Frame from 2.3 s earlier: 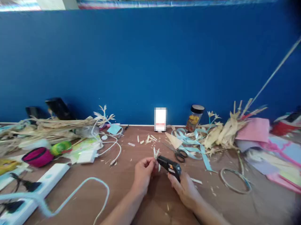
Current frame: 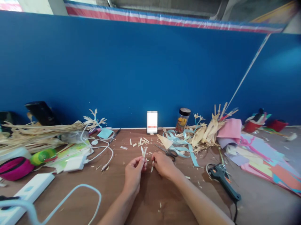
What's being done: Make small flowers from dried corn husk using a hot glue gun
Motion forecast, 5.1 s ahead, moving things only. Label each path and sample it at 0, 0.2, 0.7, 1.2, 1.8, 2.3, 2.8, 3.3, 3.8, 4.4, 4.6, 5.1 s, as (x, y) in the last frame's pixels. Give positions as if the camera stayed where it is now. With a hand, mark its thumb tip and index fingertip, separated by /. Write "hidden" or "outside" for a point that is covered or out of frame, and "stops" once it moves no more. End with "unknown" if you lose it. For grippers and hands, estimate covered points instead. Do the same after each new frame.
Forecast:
small corn husk flower: (143, 153) (145, 154) (146, 154) (148, 156) (148, 156) (150, 157) stops
corn husk petal: (152, 167) (153, 167) (151, 166) (152, 160) (152, 158) (154, 157) (156, 159) (157, 160) (157, 160) (156, 158) stops
left hand: (145, 158)/(146, 159) (146, 159)/(147, 159) (147, 159)/(147, 159) (150, 160)/(149, 161) (150, 161)/(149, 160) (150, 162)/(151, 161) (151, 162)/(152, 162) (153, 163)/(153, 163) (153, 163)/(153, 163) (152, 163)/(152, 164) (151, 162)/(152, 163) (152, 162)/(152, 161)
right hand: (155, 163)/(153, 161) (155, 164)/(154, 163) (156, 161)/(155, 162) (155, 156)/(156, 154) (154, 156)/(154, 158) (152, 160)/(153, 160) (153, 160)/(155, 161) (153, 161)/(155, 163) (154, 162)/(155, 163) (152, 161)/(154, 161) (151, 161)/(152, 161) (152, 161)/(153, 163)

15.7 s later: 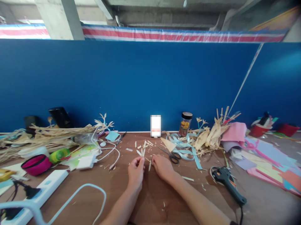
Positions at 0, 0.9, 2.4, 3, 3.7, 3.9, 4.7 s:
small corn husk flower: (142, 154) (149, 157) (155, 160) stops
corn husk petal: (150, 166) (155, 162) (159, 158) stops
left hand: (145, 158)/(144, 159) (150, 160)/(150, 160) (156, 164)/(157, 166) stops
right hand: (153, 162)/(153, 164) (160, 162)/(158, 163) (159, 161)/(160, 159) stops

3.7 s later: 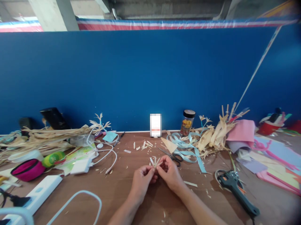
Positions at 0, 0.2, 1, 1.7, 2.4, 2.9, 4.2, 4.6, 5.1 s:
right hand: (158, 166)/(160, 164) (158, 167)/(160, 164) (158, 166)/(160, 163) (159, 164)/(161, 163) (159, 165)/(162, 158) (157, 169)/(156, 169) stops

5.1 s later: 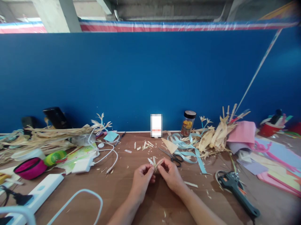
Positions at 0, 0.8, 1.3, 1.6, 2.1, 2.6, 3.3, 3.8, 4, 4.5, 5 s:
black hot glue gun: (235, 187) (235, 187) (235, 187) (235, 187) (235, 187) (235, 187) (235, 187) (235, 187) (235, 187) (236, 188) (246, 183)
corn husk petal: (159, 162) (159, 162) (162, 162) (164, 160) (167, 158) (164, 160) (167, 167) stops
right hand: (159, 166)/(158, 168) (158, 165)/(156, 165) (160, 162)/(161, 163) (161, 162)/(163, 162) (169, 161)/(165, 154) (163, 162)/(164, 162) (168, 170)/(168, 171) (178, 176)/(175, 171) (200, 187)/(195, 182) (239, 198)/(241, 193) (246, 195)/(246, 184)

